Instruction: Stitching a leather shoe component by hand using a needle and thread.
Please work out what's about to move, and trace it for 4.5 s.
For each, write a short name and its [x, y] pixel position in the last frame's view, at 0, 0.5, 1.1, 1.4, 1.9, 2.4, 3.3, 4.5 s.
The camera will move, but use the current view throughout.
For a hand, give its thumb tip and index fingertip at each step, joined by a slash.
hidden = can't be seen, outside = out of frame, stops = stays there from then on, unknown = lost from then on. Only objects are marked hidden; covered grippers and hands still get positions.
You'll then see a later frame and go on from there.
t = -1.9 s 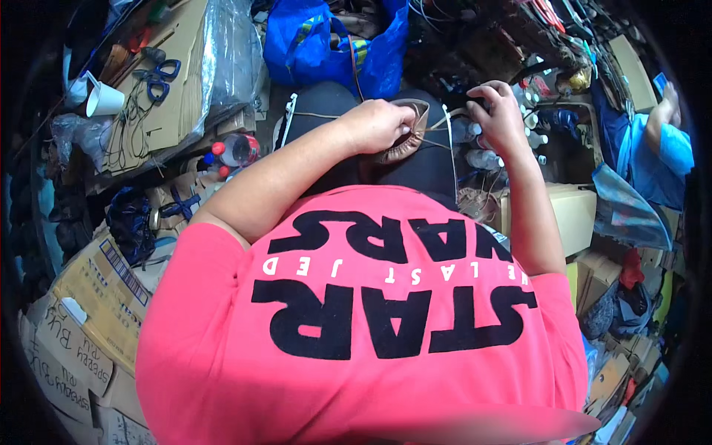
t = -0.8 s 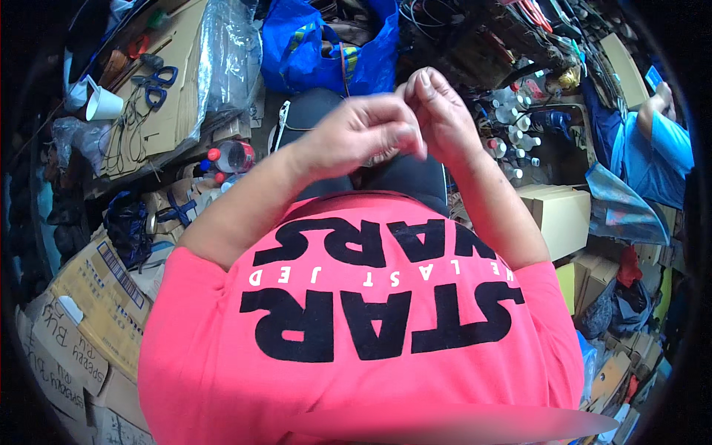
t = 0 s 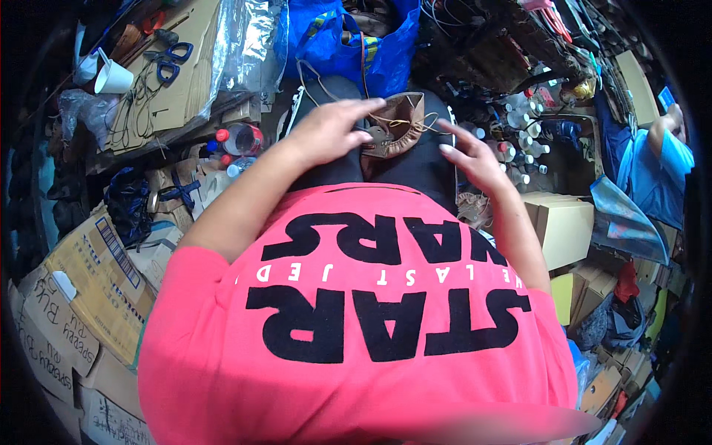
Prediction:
tan thread with needles: [405, 122] [369, 116] [430, 125] [430, 130] [425, 131] [424, 132] [402, 126] [404, 117]
left hand: [369, 130]/[377, 112] [303, 86]/[299, 69] [419, 125]/[417, 119] [422, 125]/[422, 123] [417, 128]/[428, 126] [411, 131]/[429, 132] [371, 133]/[374, 120] [369, 97]/[365, 82]
right hand: [444, 146]/[440, 124] [488, 141]/[483, 131] [443, 124]/[439, 119] [439, 133]/[435, 127] [438, 141]/[433, 133] [441, 144]/[430, 135] [438, 133]/[433, 139] [453, 137]/[455, 136]

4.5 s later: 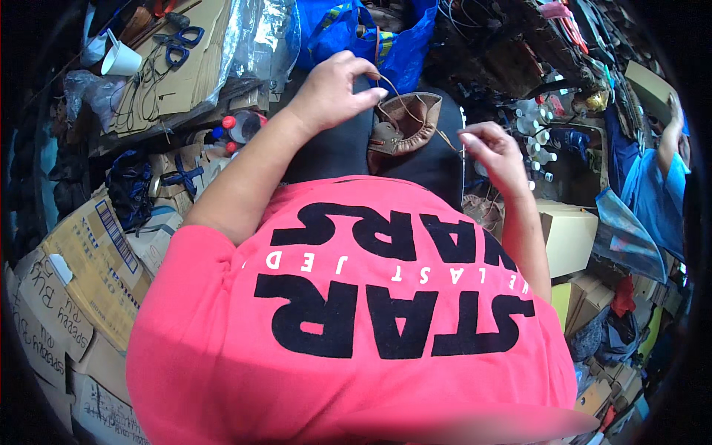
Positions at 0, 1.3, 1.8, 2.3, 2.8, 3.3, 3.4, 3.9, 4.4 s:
tan thread with needles: [414, 115] [428, 114] [397, 104] [394, 109] [427, 131] [443, 139] [442, 137] [449, 135] [438, 127]
left hand: [380, 92]/[376, 77] [374, 35]/[375, 63] [281, 73]/[280, 48] [385, 154]/[397, 139] [397, 157]/[402, 146] [407, 124]/[414, 110] [425, 118]/[430, 101] [437, 113]/[430, 109] [422, 121]/[437, 119]
right hand: [463, 138]/[464, 137] [501, 89]/[494, 108] [502, 165]/[507, 159] [438, 90]/[436, 91] [443, 124]/[452, 106] [435, 112]/[445, 115] [439, 115]/[451, 115] [467, 158]/[470, 163] [451, 138]/[446, 129]

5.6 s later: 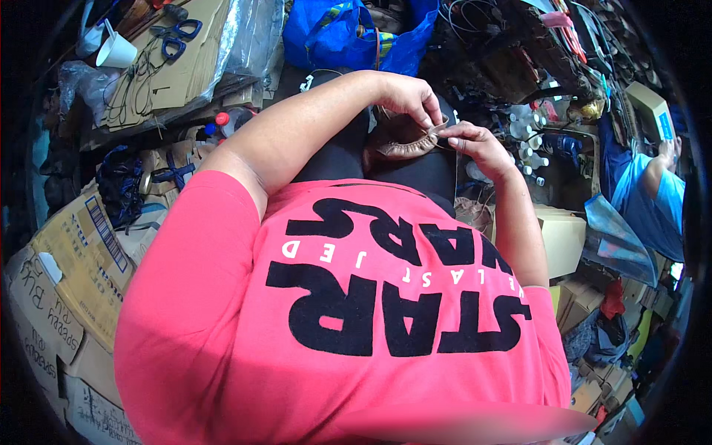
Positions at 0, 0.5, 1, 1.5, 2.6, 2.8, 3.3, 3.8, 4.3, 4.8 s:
tan thread with needles: [437, 137] [434, 132] [415, 124] [417, 122] [423, 124] [423, 124] [425, 126] [429, 128] stops
left hand: [429, 131]/[439, 130] [426, 127]/[434, 123] [402, 100]/[416, 101] [391, 116]/[397, 111] [402, 118]/[410, 117] [402, 117]/[411, 115] [403, 119]/[411, 118] [411, 122]/[420, 120] stops
right hand: [450, 143]/[440, 134] [444, 142]/[440, 133] [441, 146]/[437, 133] [443, 153]/[437, 135] [448, 136]/[435, 128] [448, 137]/[436, 128] [448, 138]/[436, 128] [446, 138]/[435, 126] [439, 135]/[434, 123] [438, 133]/[434, 127]

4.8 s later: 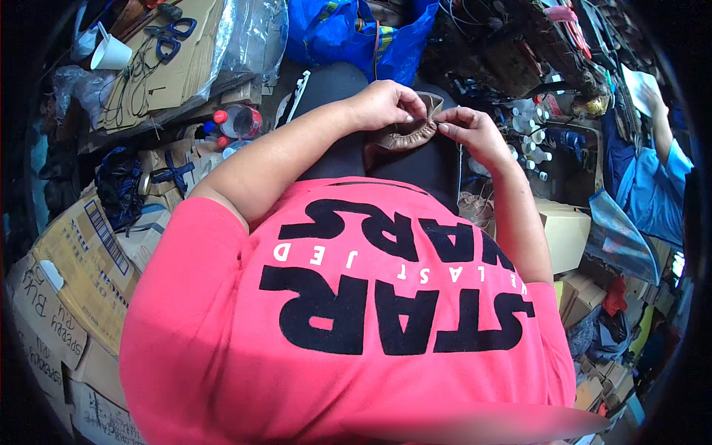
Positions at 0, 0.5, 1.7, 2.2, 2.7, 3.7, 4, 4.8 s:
tan thread with needles: [434, 120] [434, 120] [456, 121] [427, 119] [448, 135] [439, 110] [393, 107] [385, 103]
left hand: [411, 120]/[420, 116] [412, 117]/[417, 110] [422, 121]/[422, 120] [396, 120]/[403, 119] [447, 116]/[439, 126] [404, 113]/[402, 111] [323, 94]/[311, 103] [338, 74]/[342, 51]
right hand: [440, 128]/[437, 121] [445, 133]/[437, 119] [484, 117]/[486, 114] [447, 129]/[447, 128] [476, 66]/[463, 69] [444, 122]/[447, 134] [484, 131]/[491, 145] [501, 130]/[493, 122]

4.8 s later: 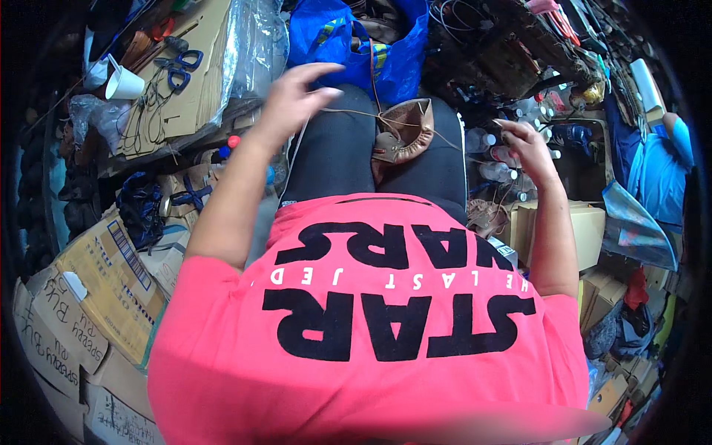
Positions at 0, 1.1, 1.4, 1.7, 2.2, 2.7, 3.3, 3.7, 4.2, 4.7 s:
brown leather shoe upper: [403, 133] [407, 140] [406, 143] [405, 147] [407, 145] [407, 135] [407, 135] [407, 135] [419, 141] [405, 148]
tan thread with needles: [387, 119] [440, 133] [435, 132] [433, 131] [434, 137] [446, 128] [426, 123] [400, 105] [419, 122] [445, 151]
left hand: [340, 95]/[341, 72] [429, 129]/[438, 128] [425, 133]/[440, 132] [427, 133]/[440, 133] [425, 124]/[429, 107] [400, 125]/[406, 113] [370, 54]/[376, 73] [308, 79]/[311, 62] [401, 164]/[408, 149] [428, 125]/[428, 115]
right hand: [503, 134]/[496, 127] [452, 140]/[447, 133] [453, 143]/[444, 135] [449, 140]/[444, 137] [443, 138]/[441, 138] [474, 107]/[468, 111] [491, 110]/[488, 136] [492, 164]/[491, 150] [432, 130]/[433, 126] [434, 130]/[443, 133]

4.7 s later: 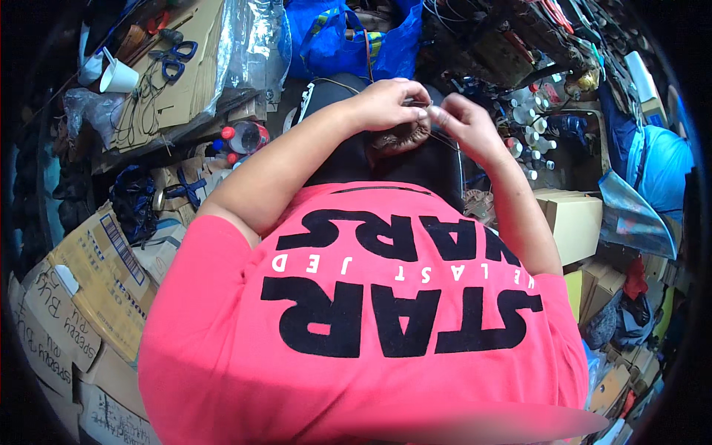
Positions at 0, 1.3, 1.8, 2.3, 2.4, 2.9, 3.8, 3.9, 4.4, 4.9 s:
tan thread with needles: [441, 137] [436, 129] [436, 128] [434, 129] [433, 130] [417, 120] [425, 127] [425, 127] [431, 131] [434, 126]
left hand: [423, 112]/[423, 102] [418, 124]/[433, 123] [430, 124]/[437, 123] [431, 125]/[435, 125] [431, 125]/[433, 125] [386, 108]/[407, 103] [400, 121]/[412, 118] [400, 122]/[412, 120] [408, 125]/[419, 125] [415, 127]/[420, 119]
right hand: [429, 116]/[438, 120] [450, 137]/[443, 128] [450, 136]/[440, 127] [441, 137]/[436, 129] [440, 138]/[436, 129] [447, 149]/[438, 133] [452, 139]/[437, 130] [452, 140]/[438, 131] [449, 142]/[438, 132] [441, 136]/[435, 124]

